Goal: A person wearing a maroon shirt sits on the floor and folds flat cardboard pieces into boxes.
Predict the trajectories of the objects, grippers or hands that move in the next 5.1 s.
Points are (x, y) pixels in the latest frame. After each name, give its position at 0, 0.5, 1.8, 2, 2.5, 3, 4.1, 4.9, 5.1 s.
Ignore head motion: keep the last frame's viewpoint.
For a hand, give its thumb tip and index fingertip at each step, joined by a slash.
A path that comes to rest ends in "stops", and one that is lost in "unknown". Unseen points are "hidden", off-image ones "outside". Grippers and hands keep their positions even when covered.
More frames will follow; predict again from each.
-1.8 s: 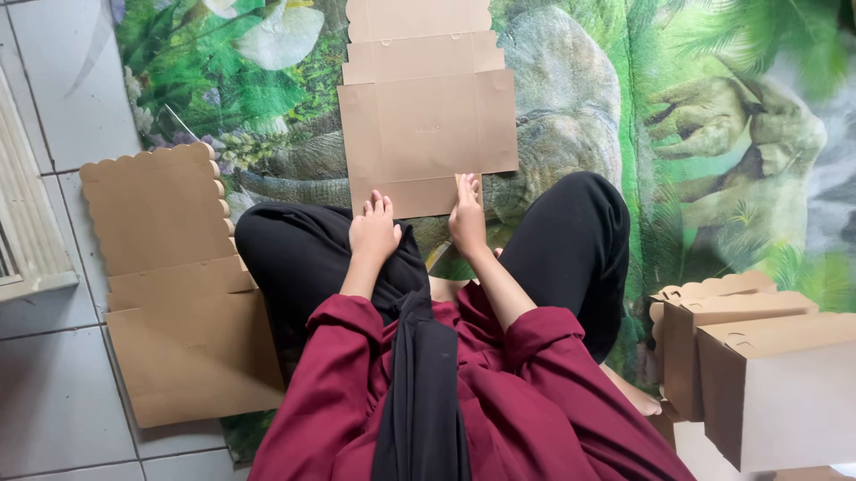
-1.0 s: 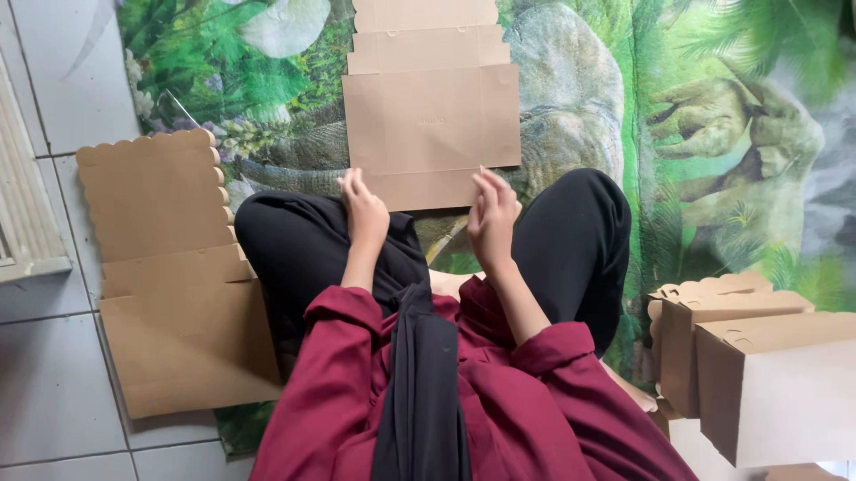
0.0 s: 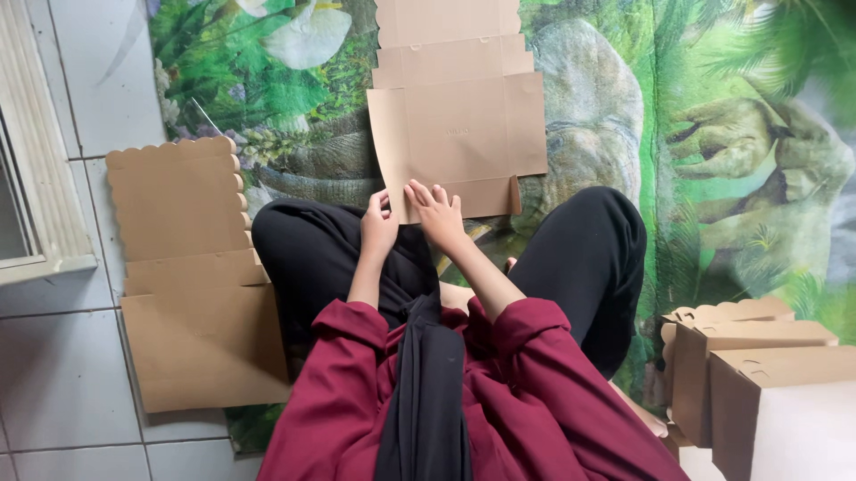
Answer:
left hand: (393, 214)/(388, 191) (391, 200)/(389, 190) (395, 202)/(395, 189) (393, 201)/(392, 185) (399, 206)/(382, 180) (404, 213)/(398, 194) (413, 237)/(421, 199) (423, 224)/(425, 198) (419, 239)/(423, 198)
right hand: (433, 215)/(407, 189) (423, 205)/(401, 190) (428, 208)/(402, 185) (429, 210)/(401, 183) (429, 215)/(401, 187) (436, 226)/(409, 197) (468, 243)/(446, 201) (474, 227)/(464, 191) (484, 225)/(470, 192)

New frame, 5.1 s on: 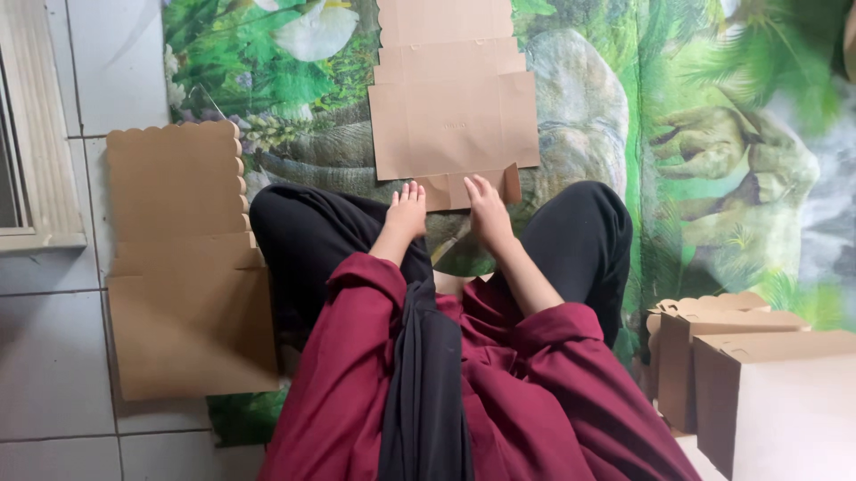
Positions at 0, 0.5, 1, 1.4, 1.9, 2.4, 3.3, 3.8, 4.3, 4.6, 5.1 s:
flat brown cardboard box blank with scalloped edges: (451, 90) (454, 92) (452, 94) (448, 94) (442, 102) (441, 99) (441, 99) (442, 100) (440, 97) (441, 98) (421, 89)
left hand: (416, 225)/(421, 186) (408, 223)/(419, 196) (461, 199)/(466, 185) (404, 188)/(411, 179) (404, 190)/(409, 188) (451, 209)/(462, 182) (459, 227)/(457, 184) (443, 233)/(435, 192) (434, 207)/(432, 181) (326, 198)/(332, 222) (297, 209)/(304, 236)
right hand: (479, 211)/(467, 178) (485, 214)/(472, 179) (479, 199)/(466, 182) (501, 197)/(483, 172) (491, 185)/(495, 180) (489, 176)/(501, 164) (478, 212)/(456, 191) (486, 216)/(474, 188) (478, 202)/(471, 178) (431, 190)/(435, 166) (490, 158)/(480, 175)

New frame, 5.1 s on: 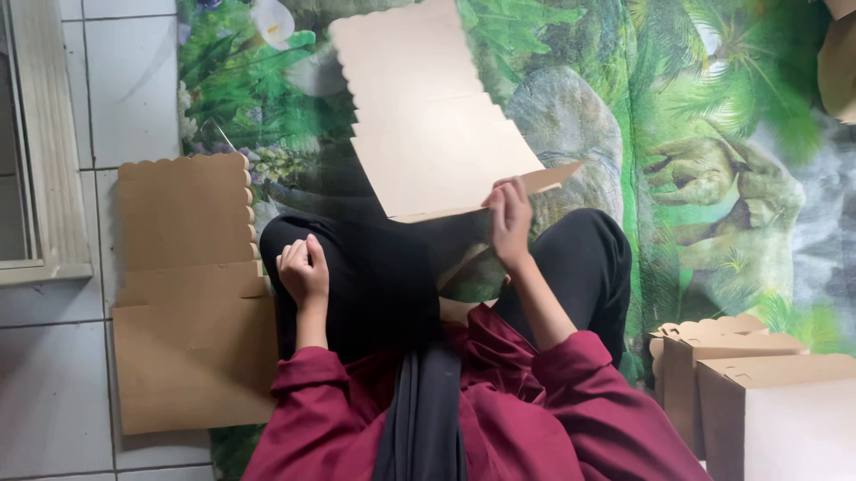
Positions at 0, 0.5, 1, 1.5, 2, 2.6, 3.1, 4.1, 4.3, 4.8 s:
flat brown cardboard box blank with scalloped edges: (431, 126) (407, 145) (421, 112) (425, 106) (425, 107) (416, 162) (415, 152) stops
left hand: (308, 237)/(314, 263) (308, 235)/(313, 261) (309, 232)/(315, 257) (309, 230)/(314, 255) (310, 229)/(316, 254) (446, 220)/(446, 224) (443, 197)/(433, 190) (452, 216)/(463, 190) (454, 217)/(465, 191) (444, 241)/(465, 196)
right hand: (496, 189)/(487, 205) (534, 154)/(522, 152) (451, 216)/(462, 176) (461, 191)/(454, 174) (489, 193)/(469, 178) (494, 225)/(482, 224) (498, 206)/(499, 198) (487, 192)/(508, 187) (496, 195)/(493, 173) (479, 222)/(467, 194)

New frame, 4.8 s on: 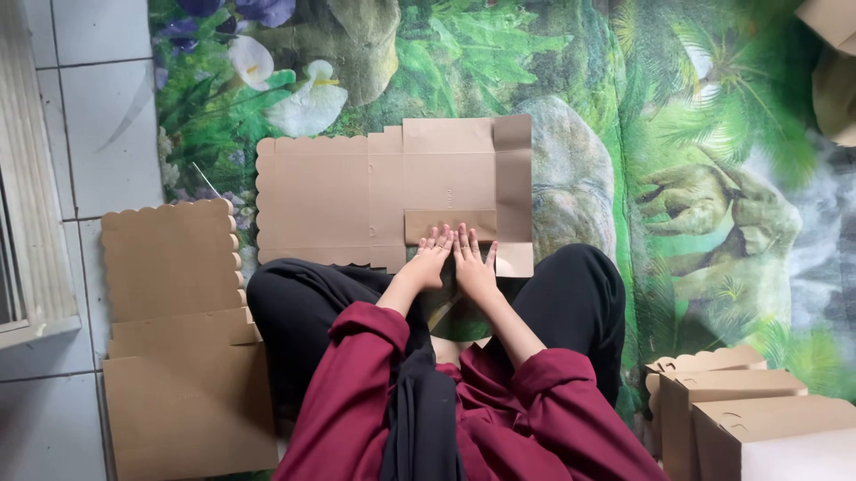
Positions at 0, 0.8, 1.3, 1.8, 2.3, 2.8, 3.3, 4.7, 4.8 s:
flat brown cardboard box blank with scalloped edges: (400, 195) (398, 192) (394, 201) (397, 197) (450, 185) stops
left hand: (432, 281)/(452, 234) (415, 270)/(428, 234) (348, 252)/(349, 247) (294, 279)/(308, 291) (292, 279)/(307, 290) (294, 277)/(310, 289) (296, 275)/(309, 288) stops
right hand: (466, 263)/(453, 234) (480, 276)/(471, 236) (475, 258)/(474, 228) (447, 236)/(444, 239) (515, 237)/(508, 236) (472, 262)/(460, 233) (462, 251)/(452, 239) (459, 251)/(443, 231) (463, 249)/(444, 230)

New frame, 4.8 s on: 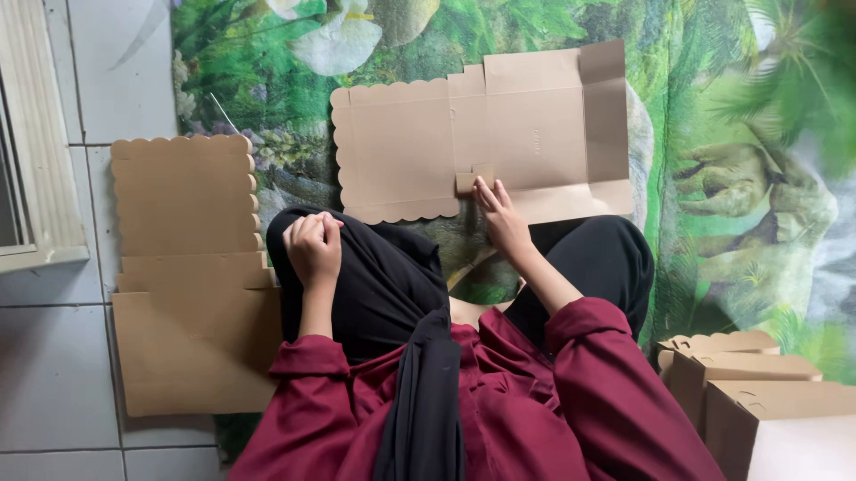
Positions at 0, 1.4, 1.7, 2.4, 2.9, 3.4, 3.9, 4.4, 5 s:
flat brown cardboard box blank with scalloped edges: (484, 139) (484, 139) (485, 140) (485, 136) (526, 134) (533, 131) stops
left hand: (326, 217)/(339, 231) (323, 222)/(335, 239) (326, 221)/(338, 237) (326, 223)/(336, 240) (443, 236)/(442, 200) (459, 207)/(450, 199) (442, 220)/(448, 194) (434, 183)/(433, 178) (468, 221)/(466, 177)
right hand: (494, 212)/(476, 190) (530, 216)/(525, 192) (470, 212)/(470, 174) (480, 194)/(474, 165) (526, 198)/(524, 200) (516, 205)/(521, 196) (488, 192)/(483, 193) (493, 183)/(494, 176) (487, 181)/(497, 170)

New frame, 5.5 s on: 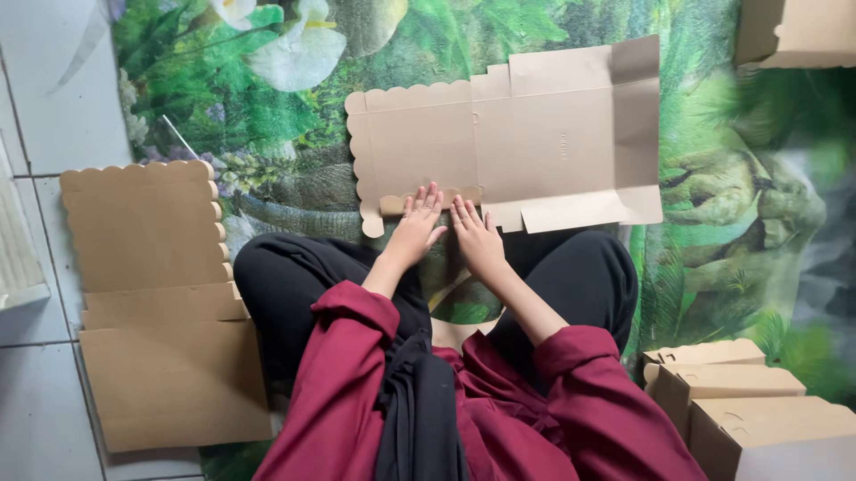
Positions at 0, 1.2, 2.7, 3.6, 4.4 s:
flat brown cardboard box blank with scalloped edges: (508, 142) (500, 149) (460, 145) (467, 113) (453, 123)
left hand: (446, 229)/(442, 194) (409, 242)/(397, 211) (458, 286)/(457, 288) (421, 262)/(406, 253) (414, 259)/(413, 245)
right hand: (468, 241)/(452, 206) (462, 255)/(444, 210) (459, 260)/(487, 220) (504, 245)/(533, 230) (505, 245)/(511, 239)

